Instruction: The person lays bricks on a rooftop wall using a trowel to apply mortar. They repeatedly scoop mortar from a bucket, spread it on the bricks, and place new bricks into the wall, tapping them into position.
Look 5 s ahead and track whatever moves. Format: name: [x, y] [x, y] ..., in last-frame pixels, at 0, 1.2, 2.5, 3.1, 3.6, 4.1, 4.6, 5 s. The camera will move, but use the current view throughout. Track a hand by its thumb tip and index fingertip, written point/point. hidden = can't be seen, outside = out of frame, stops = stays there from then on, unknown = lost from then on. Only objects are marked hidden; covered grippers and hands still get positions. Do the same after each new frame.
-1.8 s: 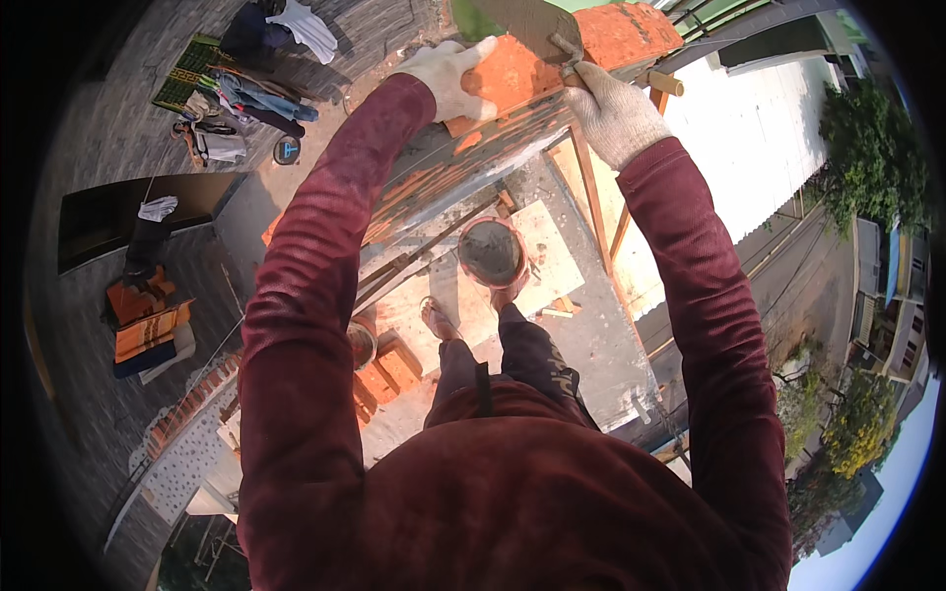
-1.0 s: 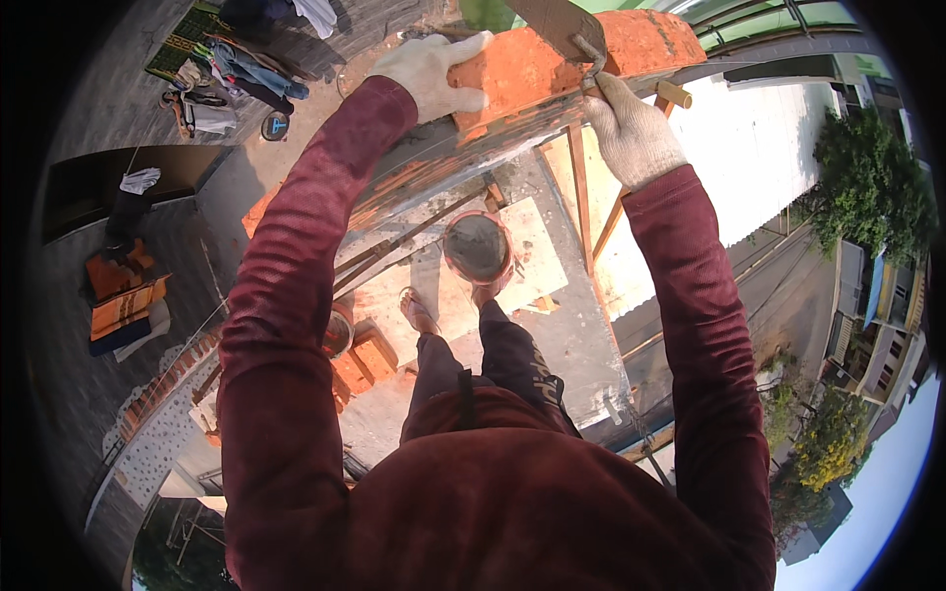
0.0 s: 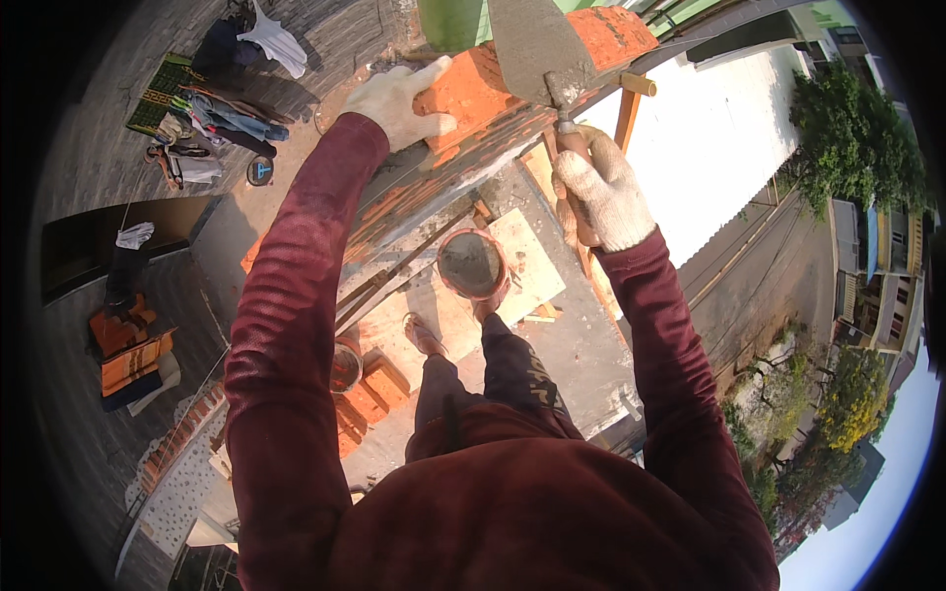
steel trowel with wooden handle: [544, 62] [565, 13] [477, 252] [473, 264] [471, 273] [462, 279] [477, 320] [334, 228]
left hand: [449, 119]/[445, 66] [379, 378]/[393, 346] [422, 421]/[404, 395] [426, 419]/[414, 398] [426, 420]/[415, 399] [422, 421]/[413, 399] [430, 409]/[415, 388] [428, 407]/[415, 395]
right hand: [561, 155]/[562, 139] [615, 71]/[626, 58] [495, 254]/[498, 256] [475, 292]/[481, 296] [468, 302]/[475, 296] [476, 310]/[477, 304] [532, 362]/[531, 350] [423, 254]/[415, 234]

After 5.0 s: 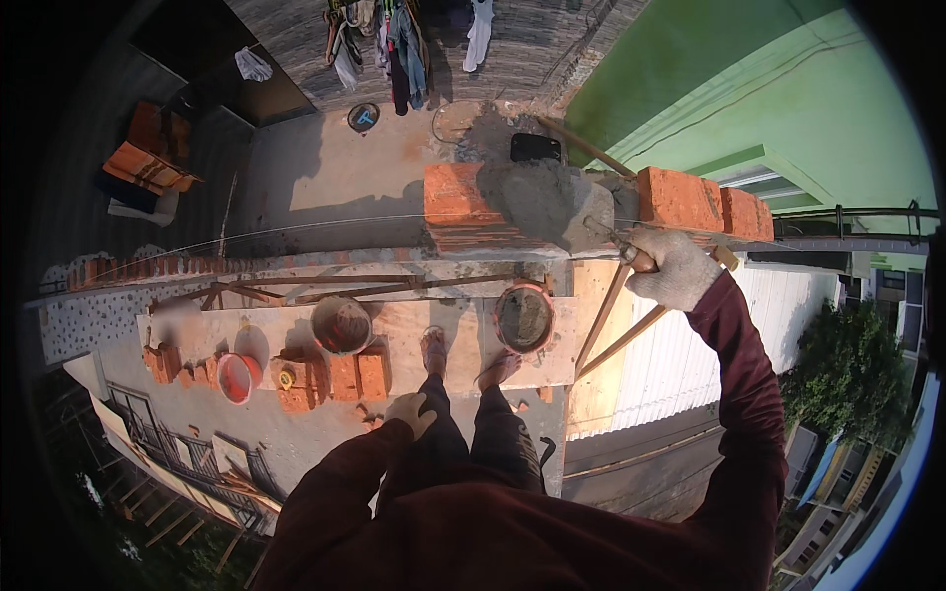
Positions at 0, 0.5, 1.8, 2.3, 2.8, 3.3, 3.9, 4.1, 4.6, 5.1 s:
steel trowel with wooden handle: [576, 216] [632, 232] [531, 328] [506, 331] [522, 354] [588, 244] [605, 240] [549, 280] [542, 226] [481, 216]
left hand: [432, 414]/[421, 397] [444, 429]/[428, 409] [414, 422]/[414, 402] [411, 421]/[412, 401] [420, 418]/[421, 396] [410, 412]/[397, 396] [395, 418]/[389, 412] [398, 412]/[395, 413] [390, 394]/[391, 394] [387, 395]/[386, 393]
right hand: [635, 282]/[635, 266] [658, 312]/[664, 289] [524, 354]/[525, 357] [495, 351]/[500, 348] [530, 394]/[532, 387] [648, 313]/[653, 303] [649, 308]/[662, 306] [579, 329]/[592, 326] [556, 263]/[572, 260] [500, 252]/[500, 276]

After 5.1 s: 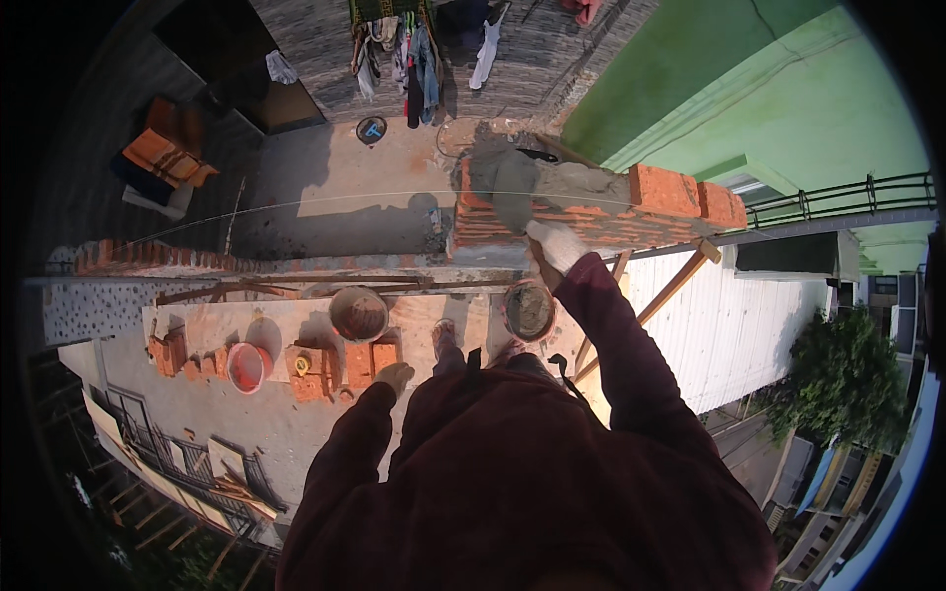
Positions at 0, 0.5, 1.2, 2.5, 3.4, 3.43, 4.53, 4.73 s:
steel trowel with wooden handle: [514, 195] [505, 211] [558, 229] [646, 168] [530, 315] [528, 311] [586, 241] [615, 205]
left hand: [410, 371]/[408, 372] [404, 372]/[401, 373] [410, 404]/[400, 400] [395, 378]/[392, 375] [424, 399]/[425, 369] [425, 399]/[426, 369] [440, 372]/[435, 352] [413, 367]/[405, 346]
right hand: [529, 223]/[528, 243] [523, 260]/[536, 255] [580, 262]/[584, 251] [676, 195]/[678, 189] [533, 332]/[532, 333] [531, 331]/[530, 332] [591, 303]/[575, 298] [615, 249]/[591, 240]

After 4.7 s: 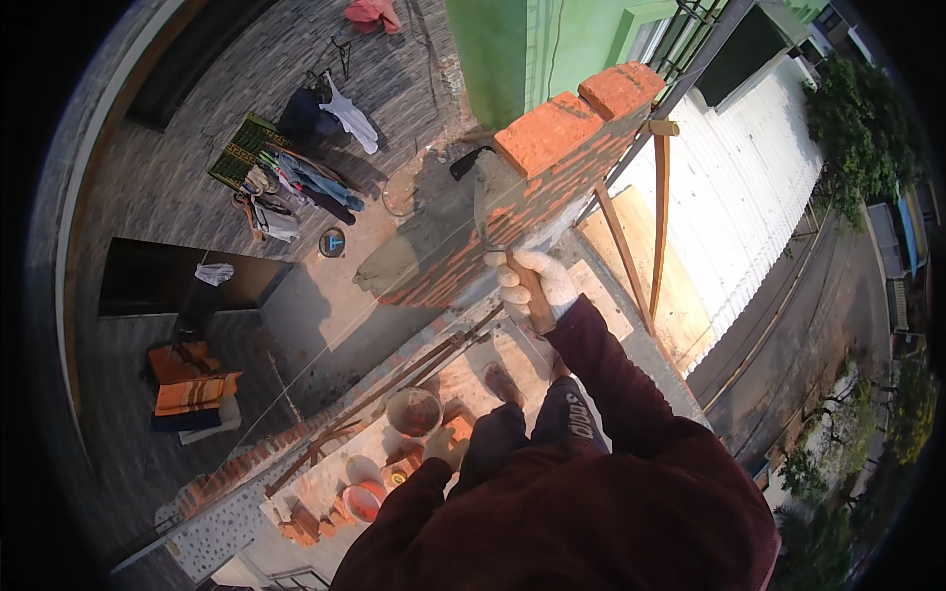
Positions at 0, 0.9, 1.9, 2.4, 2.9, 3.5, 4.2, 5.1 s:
steel trowel with wooden handle: [486, 214] [502, 206] [586, 167] [437, 189] [415, 218] [559, 271] [570, 303] [507, 260]
whole red brick with pale patch: [441, 448] [441, 448] [441, 448] [441, 448] [441, 448] [441, 448] [465, 463] [460, 366]
left hand: [468, 443]/[454, 428] [472, 436]/[469, 431] [462, 445]/[461, 444] [496, 431]/[496, 427] [520, 466]/[522, 464] [493, 461]/[470, 472] [477, 460]/[454, 462] [412, 365]/[440, 336]
right hand: [521, 256]/[493, 266] [529, 224]/[529, 240] [635, 231]/[638, 212] [495, 187]/[494, 179] [469, 200]/[485, 196] [601, 291]/[599, 282] [604, 324]/[604, 318] [495, 369]/[505, 349]

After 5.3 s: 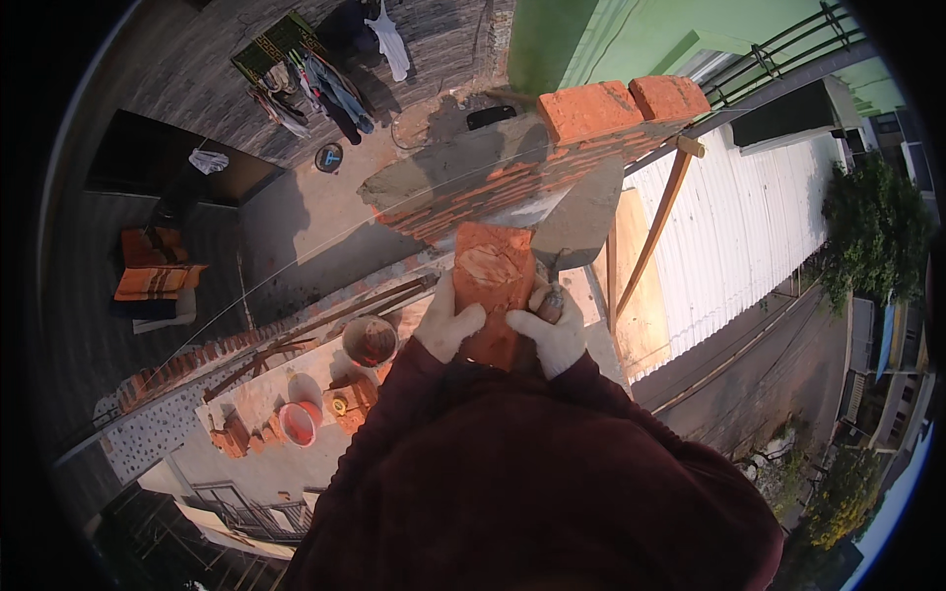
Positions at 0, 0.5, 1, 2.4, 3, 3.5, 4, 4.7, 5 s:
steel trowel with wooden handle: [576, 225] [624, 241] [631, 407] [538, 115] [533, 97] [518, 101] [500, 114] [603, 252] [547, 284]
whole red brick with pale patch: [491, 290] [473, 213] [491, 133] [489, 141] [485, 141] [482, 143] [468, 148] stops
left hand: [473, 302]/[472, 260] [477, 236]/[469, 156] [476, 168]/[488, 100] [451, 172]/[471, 123] [458, 171]/[473, 124] [463, 170]/[478, 124] [444, 152]/[445, 115] [286, 433]/[278, 426] [414, 466]/[411, 472]
right hand: [517, 314]/[531, 303] [555, 322]/[559, 300] [588, 419]/[588, 416] [552, 201]/[569, 170] [541, 164]/[556, 144] [527, 164]/[540, 143] [520, 172]/[530, 151] [591, 323]/[596, 320] [571, 333]/[575, 331]

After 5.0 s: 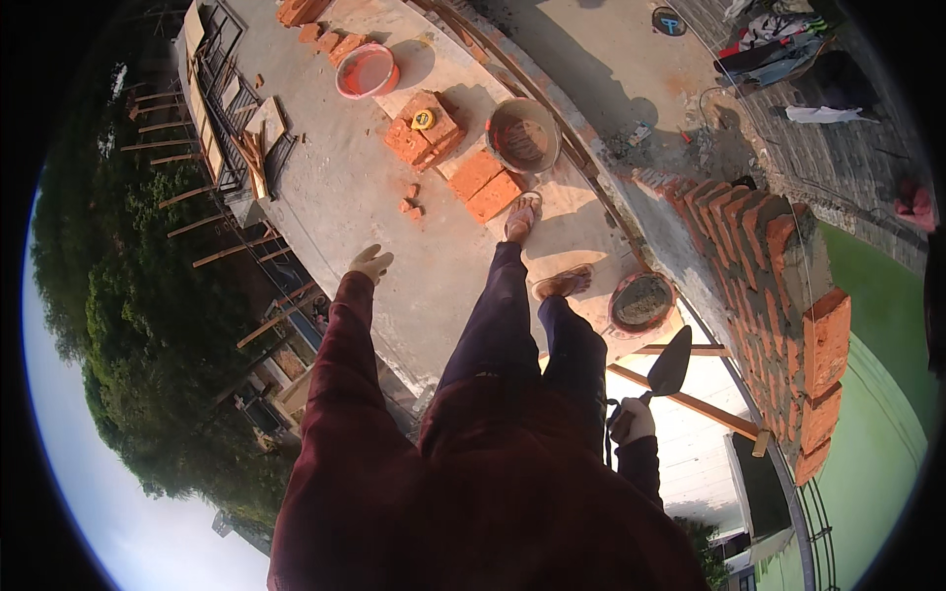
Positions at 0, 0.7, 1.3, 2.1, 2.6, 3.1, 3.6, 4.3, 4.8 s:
steel trowel with wooden handle: [668, 368] [638, 317] [617, 303] [682, 310] [785, 423] [652, 381] [633, 340] [573, 203] [527, 173]
broken pitted red brick: [405, 143] [406, 139] [428, 193] [665, 318] [729, 394] [456, 256] [411, 358] [410, 276] [457, 191]
left hand: [392, 252]/[378, 242] [412, 146]/[407, 155] [423, 227]/[422, 227] [548, 309]/[565, 295] [692, 283]/[699, 296] [432, 239]/[440, 218] [439, 357]/[409, 335] [463, 308]/[427, 271] [482, 224]/[457, 189]
right hand: [624, 403]/[626, 406] [611, 365]/[611, 372] [591, 357]/[597, 359] [578, 345]/[586, 329] [689, 414]/[689, 403] [607, 410]/[596, 415] [625, 417]/[621, 402] [577, 289]/[585, 286] [552, 219]/[559, 212]

